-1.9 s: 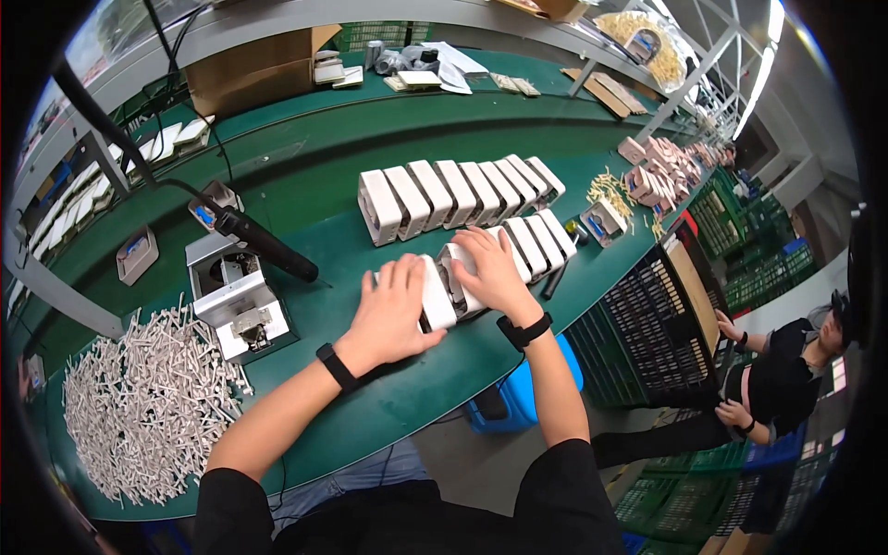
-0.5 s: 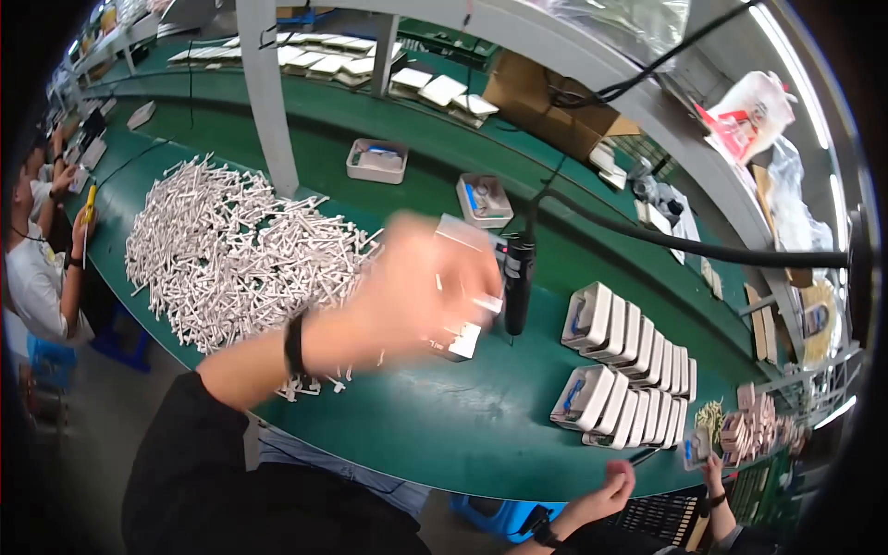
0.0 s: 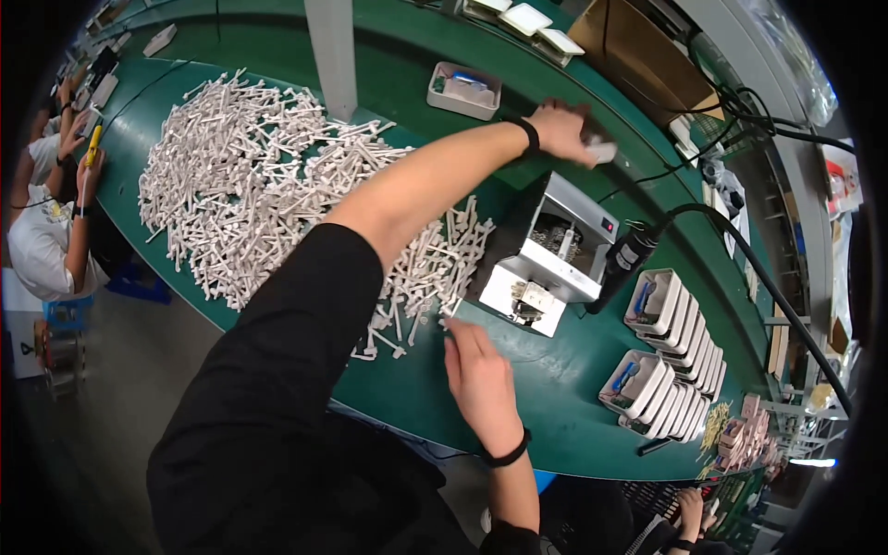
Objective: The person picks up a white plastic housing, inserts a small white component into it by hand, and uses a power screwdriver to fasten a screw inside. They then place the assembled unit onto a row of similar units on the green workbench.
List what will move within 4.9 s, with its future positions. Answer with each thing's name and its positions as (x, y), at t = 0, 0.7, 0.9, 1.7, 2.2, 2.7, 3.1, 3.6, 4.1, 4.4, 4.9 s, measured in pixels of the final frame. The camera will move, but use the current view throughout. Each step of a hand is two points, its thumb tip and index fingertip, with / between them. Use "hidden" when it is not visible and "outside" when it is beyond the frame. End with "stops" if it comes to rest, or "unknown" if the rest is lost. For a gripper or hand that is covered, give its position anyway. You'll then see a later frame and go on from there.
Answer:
white plastic housing: (588, 139) (286, 162) (291, 256) (396, 348) (405, 406) (418, 389) (432, 387) (429, 386) (427, 386) (435, 386) (437, 384)
black power screwdriver: (623, 265) (623, 265) (623, 265) hidden hidden hidden hidden hidden (627, 414) (612, 340) (522, 506)
left hand: (586, 168)/(581, 113) (183, 152)/(315, 108) (201, 249)/(309, 188) (363, 327)/(420, 341) (401, 417)/(426, 412) (426, 410)/(440, 406) (443, 403)/(449, 411) (440, 429)/(452, 367) (424, 418)/(441, 358) (431, 416)/(448, 357) (425, 415)/(449, 353)
right hand: (449, 343)/(451, 328) (434, 281)/(444, 277) (437, 296)/(445, 294) (399, 399)/(365, 388) (392, 458)/(374, 410) (432, 422)/(443, 359) (449, 427)/(465, 353) (615, 253)/(639, 237) (636, 377)/(655, 363) (608, 295)/(622, 287) (500, 506)/(527, 476)

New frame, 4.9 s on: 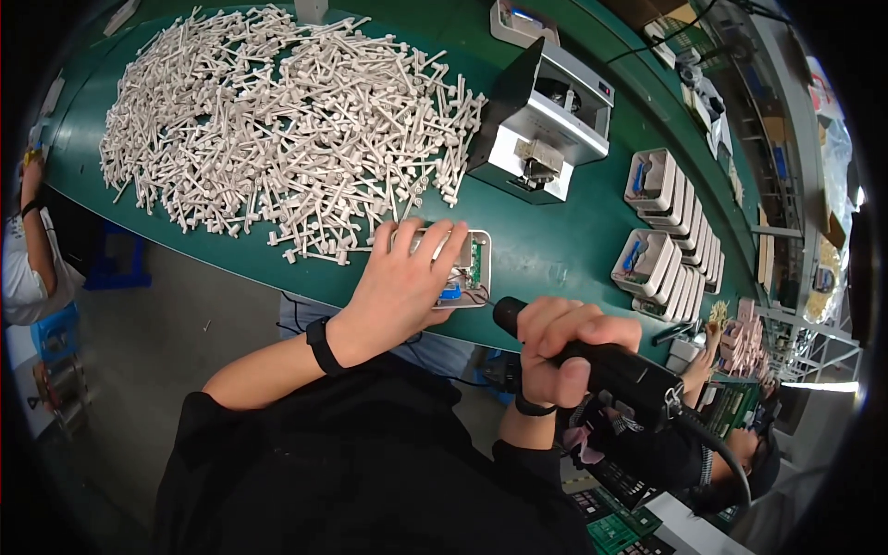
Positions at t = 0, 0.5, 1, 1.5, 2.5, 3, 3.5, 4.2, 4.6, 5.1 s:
white plastic housing: (451, 269) (451, 267) (454, 265) (454, 252) (632, 196) (647, 266) stops
white plastic housing: (523, 24) (523, 24) (523, 24) (523, 24) (523, 24) (586, 48) outside (353, 234) (411, 260) (414, 262)
black power screwdriver: (597, 364) (567, 338) (560, 339) (636, 130) (620, 134) stops
small white plastic arm: hidden hidden hidden hidden hidden hidden hidden (479, 214) (440, 306) (426, 299)
left hand: (442, 307)/(463, 226) (443, 305)/(462, 230) (443, 303)/(470, 226) (430, 247)/(464, 224) outside (566, 67)/(565, 31) outside (294, 236)/(381, 181) (366, 281)/(433, 228) (371, 288)/(421, 233)
right hand: (572, 369)/(591, 330) (531, 329)/(547, 299) (515, 328)/(535, 300) (630, 110)/(649, 102) (619, 226)/(638, 227) (614, 235)/(636, 231) (447, 163)/(450, 155) (483, 210)/(489, 187) (461, 294)/(459, 284) (450, 291)/(449, 291)

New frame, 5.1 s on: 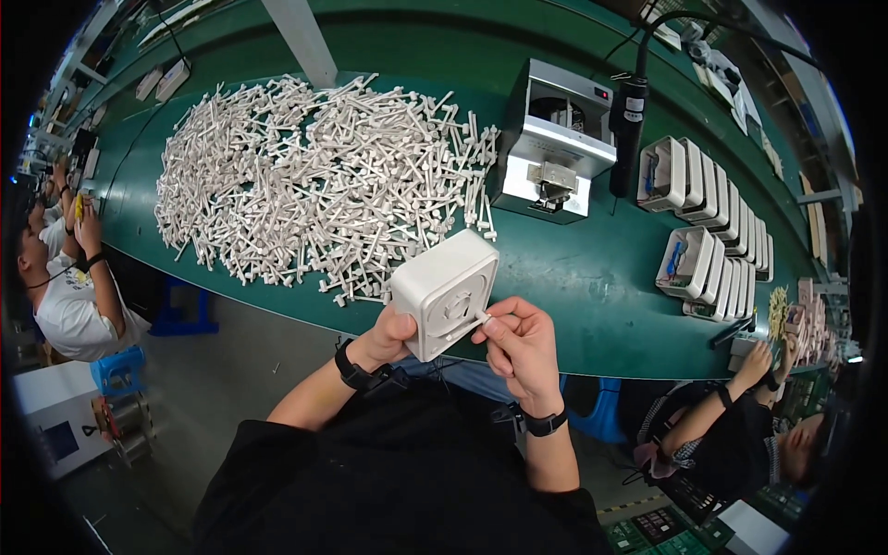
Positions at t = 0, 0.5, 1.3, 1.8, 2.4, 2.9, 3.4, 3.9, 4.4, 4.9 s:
white plastic housing: (447, 294) (485, 310) (504, 318) (504, 317) (499, 318) (497, 317) (492, 319) (500, 285) (513, 244) (667, 257)
black power screwdriver: (627, 136) (627, 136) (651, 169) (649, 246) (545, 318) (541, 312) (540, 311) (702, 180) (630, 133) (628, 136)
small white plastic arm: (465, 327) hidden hidden hidden hidden hidden hidden hidden (535, 243) hidden
left hand: (404, 320)/(457, 266) (486, 365)/(489, 257) (492, 354)/(479, 279) (494, 350)/(479, 277) (492, 351)/(479, 277) (495, 350)/(481, 277) (494, 352)/(481, 280) (498, 321)/(482, 258) (501, 257)/(536, 245) (572, 328)/(588, 283)
right hand: (487, 318)/(486, 317) (637, 147)/(656, 139) (638, 128)/(646, 130) (674, 228)/(664, 200) (510, 324)/(532, 298) (509, 315)/(532, 293) (510, 311)/(531, 295) (745, 155)/(748, 138) (609, 174)/(648, 136) (641, 278)/(678, 270)

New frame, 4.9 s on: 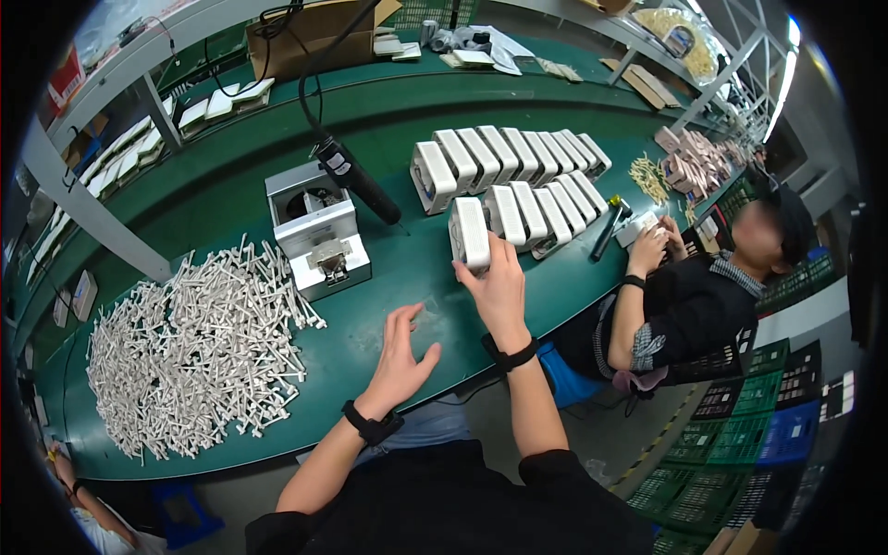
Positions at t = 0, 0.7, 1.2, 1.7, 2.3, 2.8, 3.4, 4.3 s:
left hand: (436, 345)/(420, 304) (412, 475)/(412, 465) (381, 512)/(377, 496) (386, 484)/(378, 485) (380, 517)/(377, 514) (371, 518)/(378, 534) (370, 512)/(369, 515) (357, 523)/(354, 511)
right hand: (461, 266)/(487, 235) (423, 423)/(418, 413) (464, 457)/(441, 463) (446, 433)/(431, 443) (450, 431)/(452, 441) (434, 465)/(451, 470) (432, 475)/(428, 463) (448, 472)/(441, 466)

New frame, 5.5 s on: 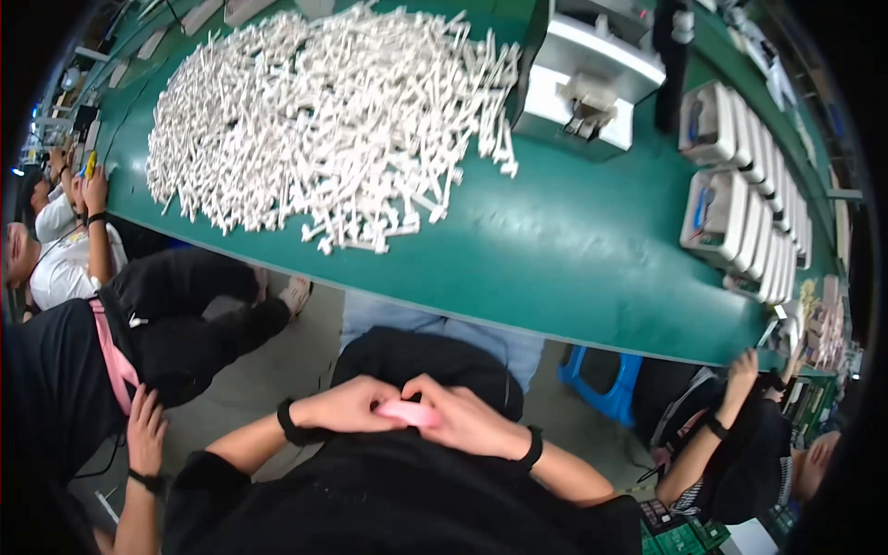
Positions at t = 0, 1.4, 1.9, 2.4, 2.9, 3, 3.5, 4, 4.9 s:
white plastic housing: (162, 41) (162, 41) (162, 41) outside (202, 68) (251, 88) (394, 131) (176, 294) (446, 320)
small white plastic arm: hidden (493, 149) (485, 174) (485, 183) (445, 231) (425, 224) (459, 181) (448, 224) hidden
left hand: (403, 430)/(394, 416) (405, 328)/(412, 295) (219, 49)/(208, 51) outside (164, 77)/(213, 35) (199, 109)/(255, 63) (253, 191)/(314, 135) (238, 192)/(305, 142) (501, 341)/(470, 187)
right hand: (425, 423)/(418, 397) (507, 168)/(506, 155) (507, 170)/(505, 163) (504, 188)/(498, 163) (461, 201)/(454, 194) (451, 182)/(446, 187) (481, 151)/(473, 176) (476, 207)/(452, 150) (722, 109)/(750, 85)

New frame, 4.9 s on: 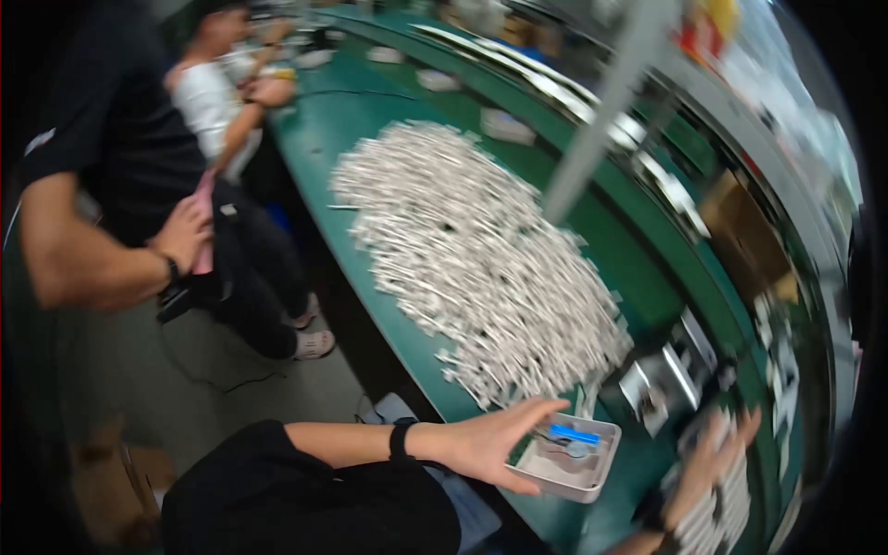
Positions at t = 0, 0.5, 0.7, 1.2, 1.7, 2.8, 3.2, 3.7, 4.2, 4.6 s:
white plastic housing: (563, 455) (544, 479) (546, 476) (547, 474) (540, 473) (542, 469) (542, 466) (554, 457) (567, 447) (548, 424)
black power screwdriver: (710, 393) (719, 434) (723, 416) (682, 435) (623, 454) (631, 451) (635, 457) (635, 462) (734, 428) (702, 377)
left hand: (530, 491)/(562, 400) (512, 497)/(555, 432) (513, 493)/(560, 429) (516, 490)/(567, 421) (521, 492)/(569, 417) stops
right hand: (711, 411)/(738, 398) (705, 419)/(724, 402) (713, 399)/(736, 385) (682, 429)/(715, 419) (587, 450)/(624, 447) (600, 444)/(633, 433) (588, 437)/(623, 431) (582, 437)/(616, 431) (764, 429)/(762, 399) (705, 370)/(706, 367)

